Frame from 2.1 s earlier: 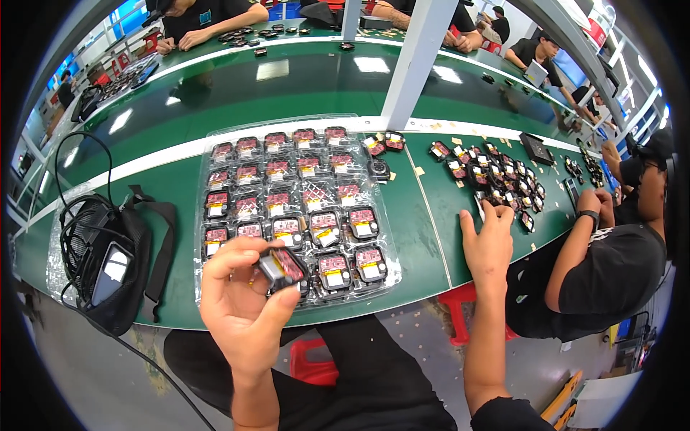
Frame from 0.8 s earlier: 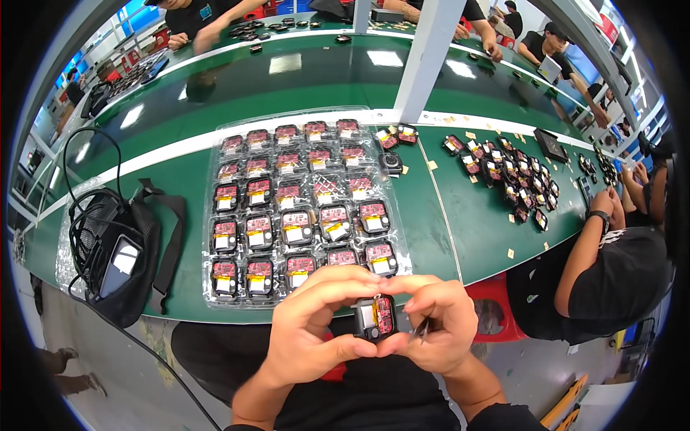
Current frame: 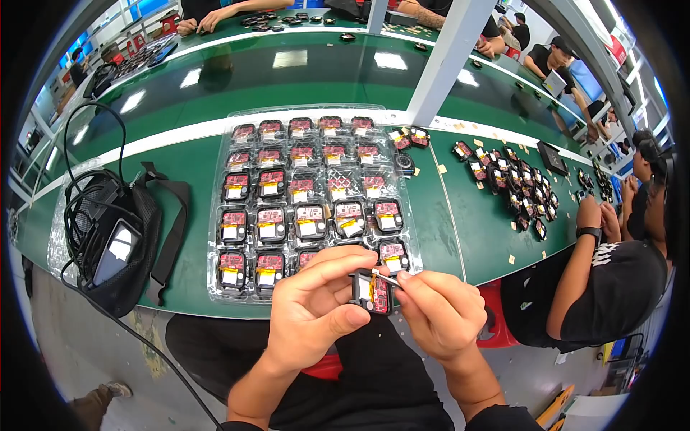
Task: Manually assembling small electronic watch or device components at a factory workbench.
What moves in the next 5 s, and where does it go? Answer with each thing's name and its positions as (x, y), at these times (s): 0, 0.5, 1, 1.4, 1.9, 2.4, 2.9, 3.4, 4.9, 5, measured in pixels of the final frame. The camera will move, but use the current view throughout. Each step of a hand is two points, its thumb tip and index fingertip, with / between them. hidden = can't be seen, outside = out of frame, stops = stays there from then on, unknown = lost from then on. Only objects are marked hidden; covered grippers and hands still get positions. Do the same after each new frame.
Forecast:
metal tweezers: (390, 280) (393, 289) (391, 284) (453, 238) (506, 214) (486, 246) (445, 301) hidden (412, 293) (410, 293)
black watch case with red circuit board: (372, 292) (373, 300) (377, 295) (365, 300) (301, 192) (317, 176) (312, 179) stops
black watch case with red circuit board: hidden hidden hidden hidden hidden (487, 225) (447, 255) (383, 305) (394, 303) (393, 303)
left hand: (367, 319)/(371, 256) (374, 327)/(376, 262) (375, 321)/(376, 257) (366, 340)/(357, 268) (310, 212)/(304, 200) (333, 210)/(316, 191) (370, 317)/(361, 270) (347, 305)/(358, 276) (380, 340)/(366, 270) (381, 340)/(367, 271)
right hand: (397, 288)/(404, 275) (401, 296)/(406, 285) (398, 291)/(403, 280) (450, 249)/(455, 232) (505, 219)/(513, 209) (483, 240)/(490, 226) (438, 274)/(453, 258) (416, 332)/(410, 321) (426, 301)/(430, 291) (426, 301)/(428, 290)

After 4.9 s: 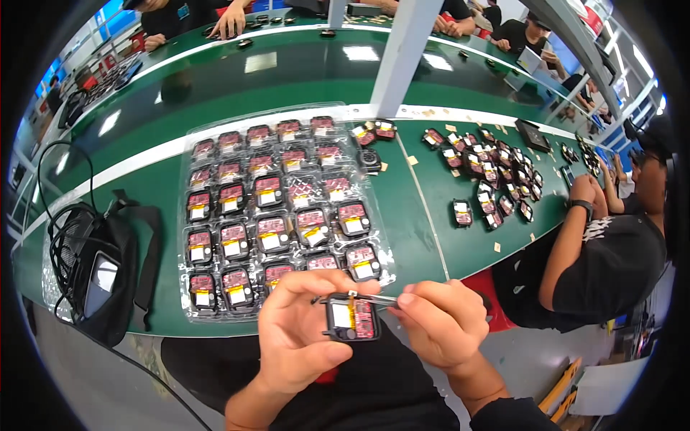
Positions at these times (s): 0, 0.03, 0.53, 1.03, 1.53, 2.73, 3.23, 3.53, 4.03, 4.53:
metal tweezers: (382, 300) (379, 300) (384, 299) (382, 299) (455, 233) (441, 287) (415, 344) (384, 300) (378, 293) (373, 290)
black watch case with red circuit board: (351, 318) (351, 318) (359, 315) (368, 312) (300, 212) (304, 186) stops
black watch case with red circuit board: (461, 212) (461, 212) (461, 212) (461, 212) (450, 221) (410, 253) (364, 313) (341, 301) (349, 304) (357, 305)
left hand: (344, 355)/(323, 283) (346, 355)/(324, 284) (361, 350)/(342, 280) (373, 350)/(348, 293) (308, 235)/(299, 222) (320, 212)/(307, 183) (369, 346)/(358, 271) (349, 336)/(337, 264) (358, 336)/(346, 268) (361, 338)/(347, 271)
right hand: (399, 305)/(399, 297) (399, 305)/(396, 296) (389, 305)/(399, 293) (396, 303)/(400, 293) (444, 232)/(458, 225) (398, 279)/(423, 247) (363, 367)/(400, 286) (372, 311)/(378, 284) (382, 303)/(382, 286) (390, 295)/(388, 283)

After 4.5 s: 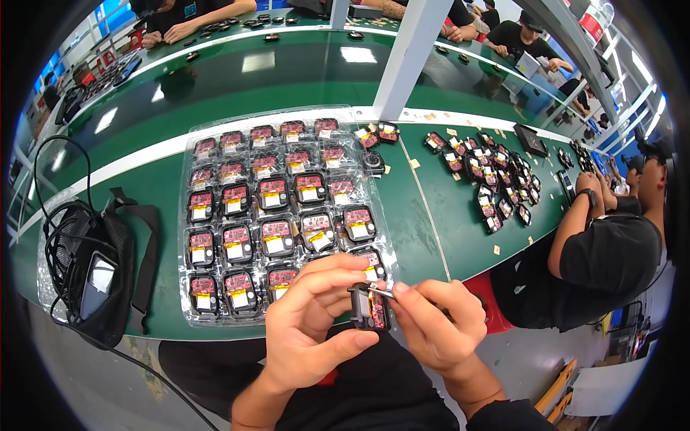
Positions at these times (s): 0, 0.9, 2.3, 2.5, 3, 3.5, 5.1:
metal tweezers: (383, 292) (388, 293) (392, 300) (390, 297) (446, 258) (464, 251) (442, 307)
black watch case with red circuit board: (370, 307) (374, 305) (381, 308) (383, 307) (379, 323) (353, 197) (340, 170)
black watch case with red circuit board: hidden (495, 223) (495, 223) (495, 223) (495, 223) (468, 232) (416, 284)
left hand: (373, 340)/(359, 273) (376, 334)/(361, 271) (379, 333)/(369, 272) (381, 333)/(372, 275) (378, 350)/(364, 287) (357, 215)/(351, 202) (364, 217)/(358, 189)
right hand: (398, 297)/(399, 285) (393, 298)/(400, 284) (398, 306)/(405, 295) (395, 306)/(402, 295) (446, 268)/(455, 250) (461, 248)/(468, 242) (409, 310)/(421, 300)

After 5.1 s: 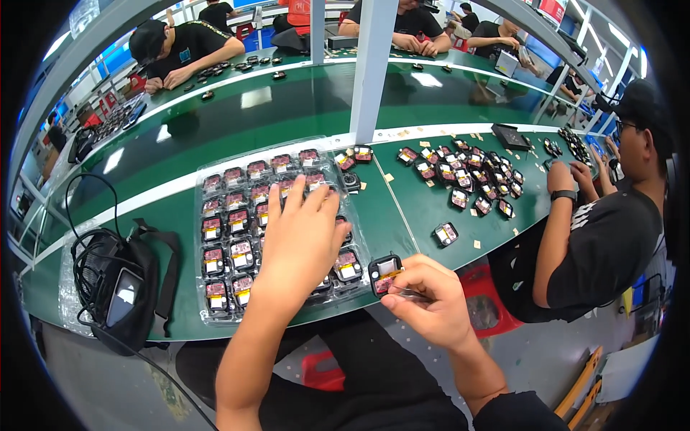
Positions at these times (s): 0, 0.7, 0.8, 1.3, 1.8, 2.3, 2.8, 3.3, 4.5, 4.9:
metal tweezers: (415, 295) (370, 289) (369, 288) (370, 295) (368, 289) (367, 288) (371, 288) (412, 274) (437, 239) (425, 243)
black watch case with red circuit board: (385, 275) (339, 286) (340, 286) (341, 294) (344, 290) (348, 289) (353, 290) (333, 296) (214, 201) (217, 196)
black watch case with red circuit board: (444, 234) (444, 234) (444, 234) (444, 234) (444, 234) (444, 234) (444, 234) (444, 234) (433, 232) (421, 237)
left hand: (342, 225)/(336, 203) (340, 331)/(331, 274) (344, 327)/(333, 271) (347, 335)/(336, 276) (344, 318)/(338, 269) (348, 317)/(336, 268) (345, 312)/(338, 268) (333, 332)/(317, 281) (230, 221)/(222, 212) (215, 228)/(207, 215)
right hand: (385, 300)/(394, 290) (376, 298)/(374, 277) (381, 291)/(380, 279) (376, 297)/(381, 287) (376, 293)/(381, 284) (376, 295)/(380, 283) (379, 296)/(383, 287) (406, 278)/(410, 265) (425, 239)/(435, 225) (411, 241)/(426, 224)

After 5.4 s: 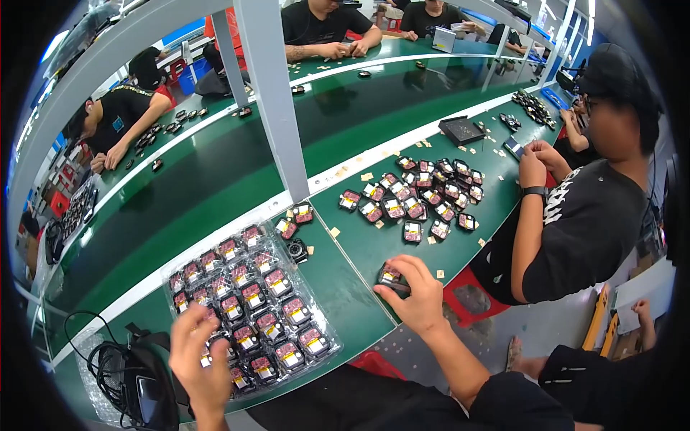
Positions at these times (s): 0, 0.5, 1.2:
metal tweezers: (397, 288) (409, 357) (383, 340)
black watch case with red circuit board: (390, 277) (388, 356) (322, 355)
left hand: (226, 338)/(213, 324) (349, 371)/(349, 337) (322, 378)/(309, 334)
right hand: (378, 288)/(390, 265) (382, 378)/(375, 333) (369, 354)/(364, 333)

